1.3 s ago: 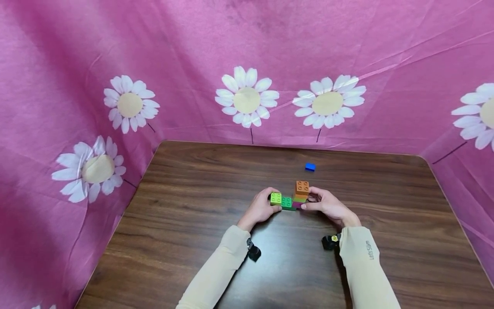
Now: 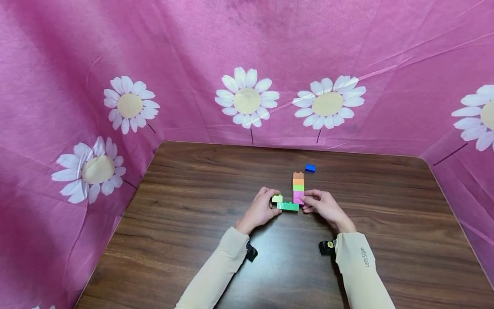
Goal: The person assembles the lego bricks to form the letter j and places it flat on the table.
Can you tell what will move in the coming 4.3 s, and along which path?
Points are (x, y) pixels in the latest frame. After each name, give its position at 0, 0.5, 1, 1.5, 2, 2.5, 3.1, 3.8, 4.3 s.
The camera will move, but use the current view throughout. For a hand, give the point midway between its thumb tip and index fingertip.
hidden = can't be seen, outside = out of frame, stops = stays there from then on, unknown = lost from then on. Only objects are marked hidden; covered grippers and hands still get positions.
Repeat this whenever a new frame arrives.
small blue lego brick: (310, 168) (310, 168) (310, 168) (310, 168) (310, 167) (309, 167) (302, 167) (298, 167) (297, 167)
right hand: (309, 198) (309, 199) (310, 200) (319, 184) (323, 167) (321, 168) (314, 166) (309, 168) (308, 168)

